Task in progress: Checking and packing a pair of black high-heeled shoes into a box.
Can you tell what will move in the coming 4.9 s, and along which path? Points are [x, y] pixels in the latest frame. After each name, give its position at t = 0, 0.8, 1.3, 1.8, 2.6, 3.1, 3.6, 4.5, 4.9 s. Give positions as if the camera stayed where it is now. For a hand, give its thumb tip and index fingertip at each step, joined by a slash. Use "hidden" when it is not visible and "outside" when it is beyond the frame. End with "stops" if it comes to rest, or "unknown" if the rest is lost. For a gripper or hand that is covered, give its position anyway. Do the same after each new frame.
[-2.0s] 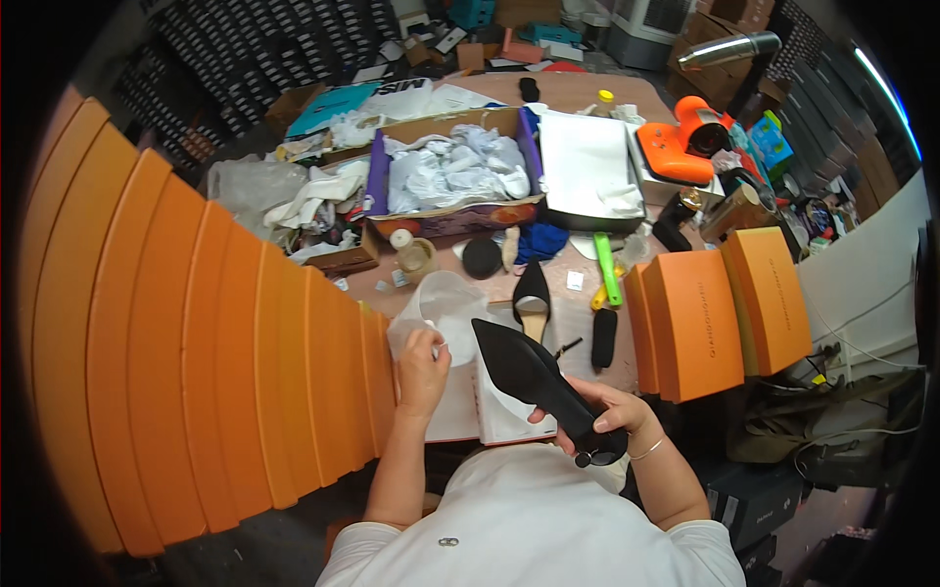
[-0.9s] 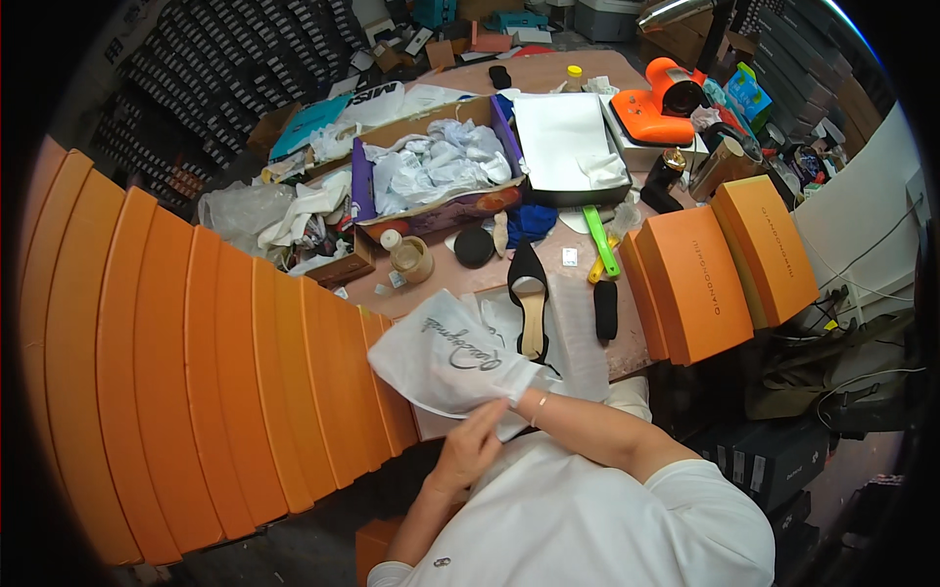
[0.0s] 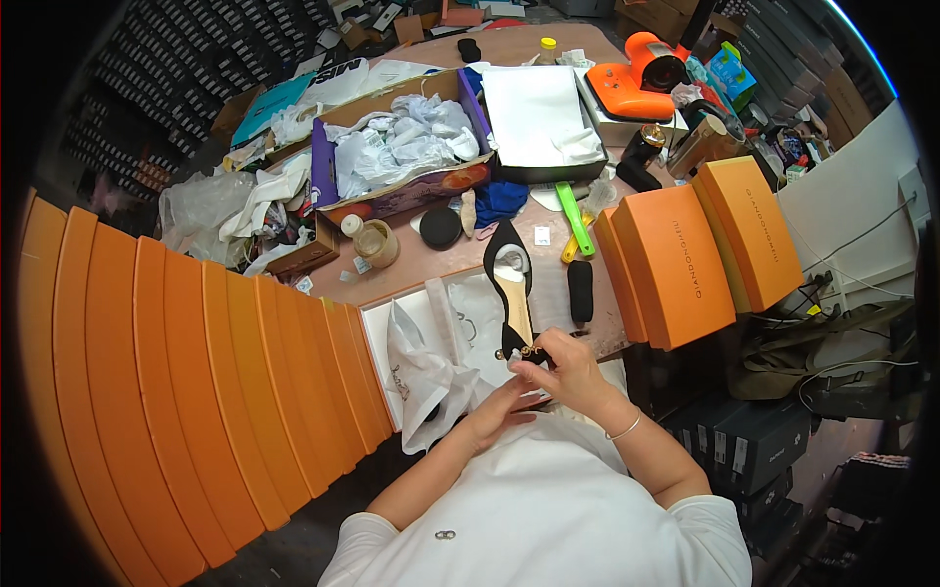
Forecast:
black high-heeled shoe: [511, 293] [518, 304] [524, 337] [581, 327] [502, 369] [533, 337] hidden hidden hidden
white dust bag with logo: [426, 379] [426, 379] [426, 379] [426, 379] [426, 379] [426, 379] [426, 379] [416, 374] [409, 327]
white dust bag with logo: [474, 316] [474, 316] [474, 316] [510, 331] [444, 300] [472, 293] [532, 291] [575, 244] [575, 244]
left hand: [522, 378]/[536, 379] [517, 342]/[509, 321] [537, 345]/[539, 343] [485, 285]/[478, 277] [434, 332]/[436, 312] [464, 308]/[467, 292] [566, 380]/[585, 355] [411, 409]/[445, 396] [448, 394]/[411, 375]
right hand: [517, 369]/[539, 355] [517, 397]/[532, 389] [531, 424]/[534, 358] [602, 397]/[593, 355] [538, 387]/[530, 371] [598, 324]/[556, 329] [540, 316]/[532, 303] [419, 379]/[403, 380] [483, 378]/[482, 354]

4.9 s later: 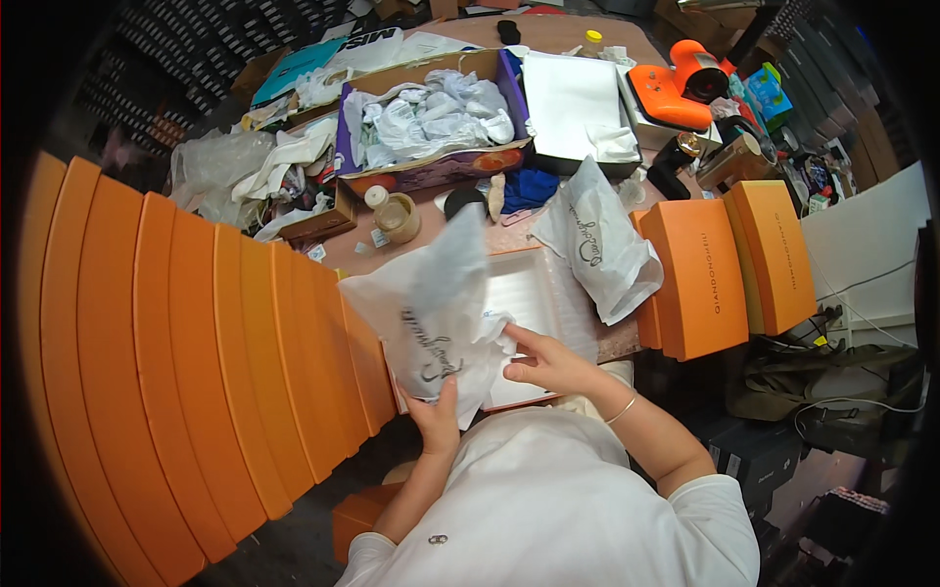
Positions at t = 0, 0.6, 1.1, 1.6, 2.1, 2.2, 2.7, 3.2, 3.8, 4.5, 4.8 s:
white dust bag with logo: [430, 313] [493, 334] [493, 334] [522, 346] hidden hidden hidden hidden hidden hidden hidden
white dust bag with logo: [602, 242] [602, 242] [602, 242] [602, 242] [595, 242] [593, 241] [575, 269] [495, 362] [509, 315] hidden hidden
orange shoebox lid: [407, 374] [407, 374] [407, 374] [407, 374] [407, 374] [407, 374] [407, 374] [407, 374] [407, 374] [446, 315] [523, 321]
white foam wrapping sheet: [573, 316] [573, 316] [573, 316] [511, 322] [594, 323] [601, 320] [635, 315] [635, 315] [572, 305] [521, 323] hidden
left hand: [459, 382]/[422, 360] [465, 385]/[481, 400] [468, 366]/[475, 374] [508, 361]/[505, 346] [521, 335]/[515, 332] [530, 339]/[526, 334] [524, 274]/[543, 283] [456, 328]/[457, 301] [539, 323]/[521, 307] [451, 395]/[458, 389] [496, 372]/[476, 350]
right hand: [500, 371]/[499, 346] [495, 365]/[507, 348] [501, 367]/[514, 351] [570, 335]/[581, 302] [624, 245]/[626, 236] [623, 241]/[626, 234] [600, 210]/[598, 202] [557, 377]/[529, 338] [569, 384]/[564, 380] [526, 352]/[534, 309] [559, 322]/[560, 318]

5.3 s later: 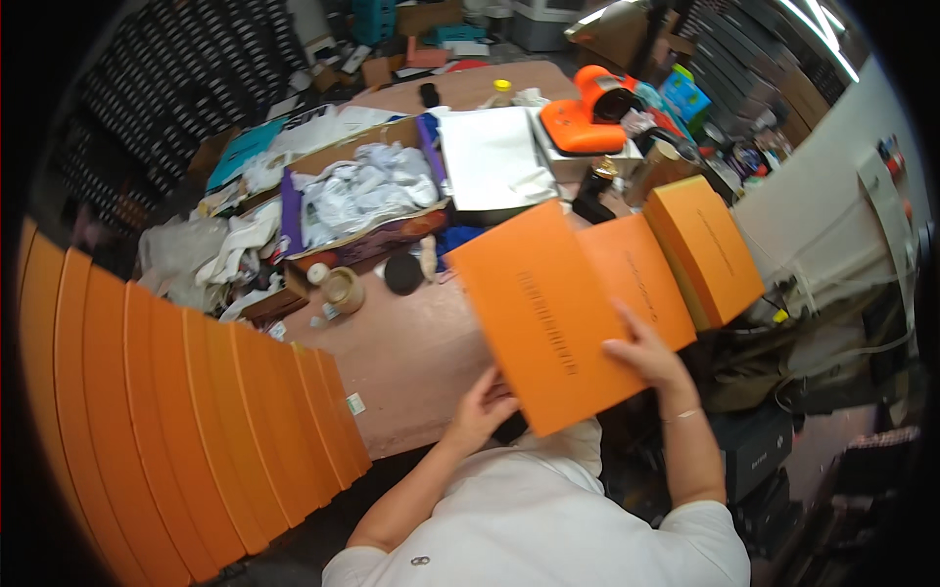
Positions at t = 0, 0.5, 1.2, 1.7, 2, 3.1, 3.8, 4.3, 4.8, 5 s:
orange shoebox base: [546, 332] hidden hidden [638, 293] stops
orange shoebox lid: [551, 316] [674, 274] stops
orange shoebox base: hidden hidden hidden [440, 417] [442, 415] [467, 423] [462, 364] stops
orange shoebox lid: hidden hidden hidden [427, 371] [422, 372] [439, 365] [429, 351] [376, 369] stops
white foam wrapping sheet: hidden hidden hidden hidden hidden hidden [482, 350] [540, 326] [516, 330] [516, 330]
white dust bag with logo: hidden hidden hidden hidden hidden hidden hidden [487, 391] [465, 394] [430, 403]
black high-heeled shoe: hidden hidden hidden hidden hidden hidden hidden [489, 335] [489, 335] [491, 356]
left hand: [516, 401]/[509, 368] [506, 409]/[496, 364] [332, 406]/[308, 332] [371, 383]/[391, 367] [365, 390]/[381, 370] [381, 397]/[388, 368] [396, 377]/[375, 365] [459, 396]/[446, 376] [462, 421]/[469, 411] [411, 425]/[413, 417]

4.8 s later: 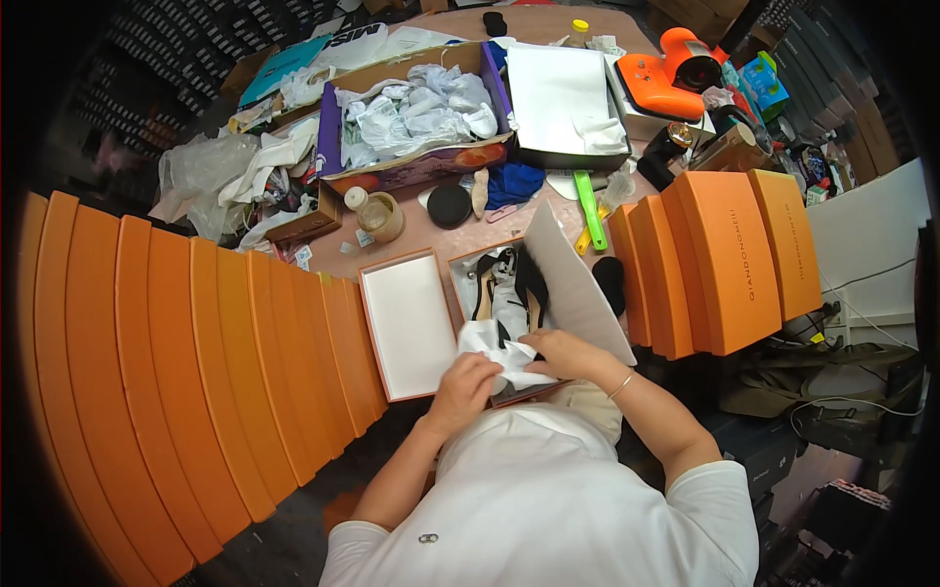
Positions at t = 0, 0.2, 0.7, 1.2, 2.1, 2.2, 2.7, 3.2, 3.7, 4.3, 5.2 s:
white dust bag with logo: [498, 354] [459, 360] [455, 366] [428, 347] stops
black high-heeled shoe: [532, 296] [529, 314] [520, 313] [513, 327] [506, 333] [500, 333] [500, 314] stops
thin black ankle strap: hidden hidden hidden [501, 374] [461, 372] [461, 375] [469, 379] [471, 317] [483, 360] [485, 358] [505, 353]
left hand: [490, 381]/[498, 371] [435, 381]/[438, 373] [411, 347]/[405, 337] [488, 355]/[509, 353] [450, 349]/[480, 374] [455, 357]/[480, 378] [475, 374]/[472, 360] [462, 306]/[468, 299] [475, 367]/[486, 365] [478, 364]/[487, 365] [494, 358]/[501, 358]
right hand: [535, 366]/[529, 340] [540, 376]/[535, 348] [531, 395]/[539, 368] [530, 415]/[534, 382] [552, 389]/[546, 364] [541, 382]/[539, 355] [487, 298]/[490, 303] [486, 294]/[491, 297] [500, 379]/[498, 366] [493, 362]/[484, 345] [504, 364]/[502, 350]

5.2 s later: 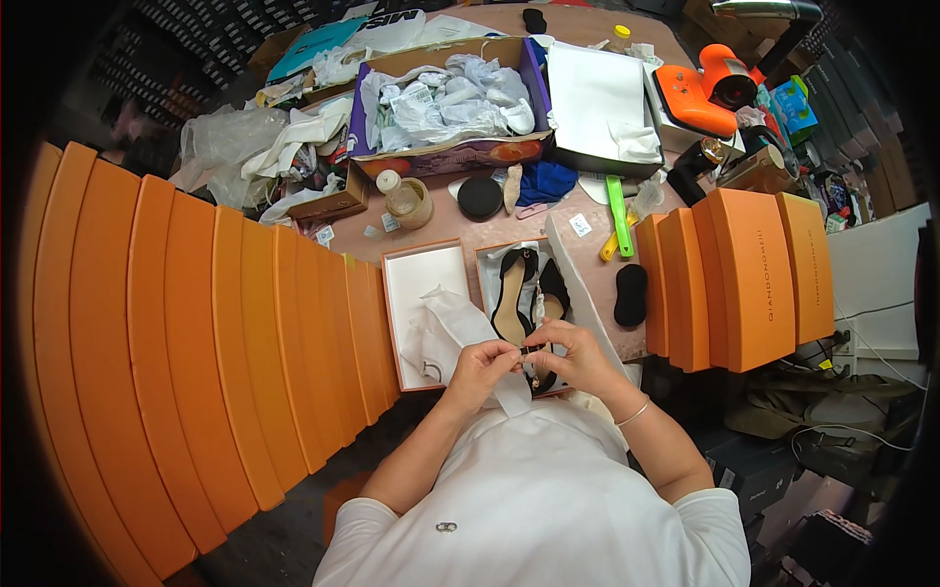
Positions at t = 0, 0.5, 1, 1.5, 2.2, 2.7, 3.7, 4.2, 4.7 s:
thin black ankle strap: [529, 351] [530, 350] [533, 347] [539, 335] [546, 328] [542, 335] [541, 340] [508, 352] [512, 308]
left hand: [516, 355]/[523, 355] [522, 350]/[529, 352] [525, 348]/[530, 350] [530, 339]/[542, 342] [534, 349]/[538, 337] [534, 344]/[544, 331] [531, 348]/[540, 337] [505, 347]/[522, 335] [523, 328]/[528, 312]
right hand: [527, 361]/[527, 347] [531, 355]/[526, 338] [537, 354]/[534, 340] [539, 344]/[537, 332] [552, 323]/[542, 327] [549, 331]/[545, 324] [543, 347]/[538, 339] [524, 342]/[515, 328] [529, 331]/[529, 317]

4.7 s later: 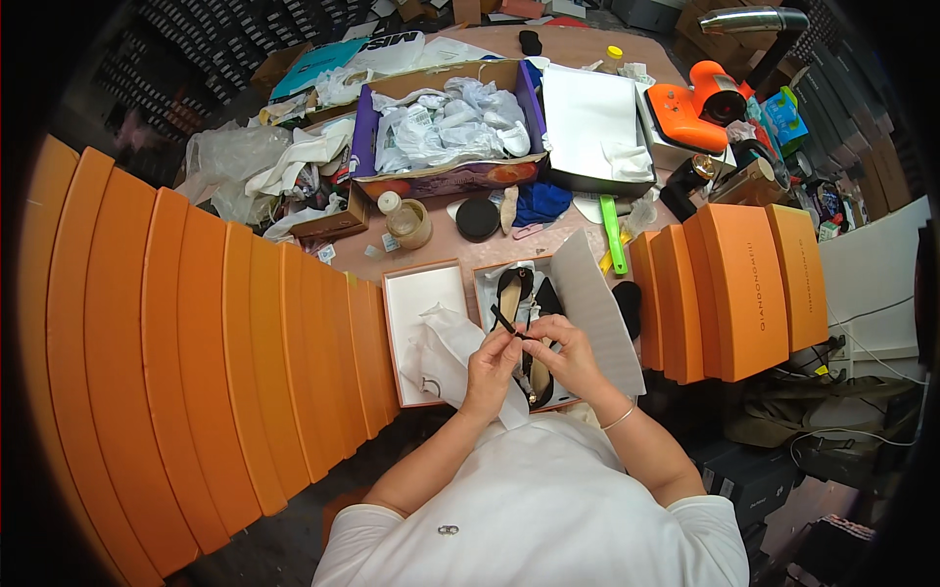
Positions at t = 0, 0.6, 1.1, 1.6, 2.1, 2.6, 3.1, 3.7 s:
black high-heeled shoe: [508, 308] [508, 308] [508, 308] [508, 308] [508, 308] [508, 308] [511, 325] [533, 320]
thin black ankle strap: [508, 326] [532, 345] [531, 345] [533, 344] [535, 349] [535, 359] [543, 301] hidden
left hand: [519, 344]/[524, 330] [531, 357]/[531, 349] [526, 353]/[528, 342] [528, 351]/[528, 340] [530, 353]/[532, 341] [530, 364]/[530, 357] [507, 303]/[491, 286] [501, 274]/[509, 253]
right hand: [525, 347]/[524, 334] [543, 343]/[537, 343] [537, 341]/[535, 349] [551, 341]/[542, 341] [542, 348]/[544, 352] [537, 344]/[534, 341] [550, 314]/[553, 295] [598, 257]/[588, 233]

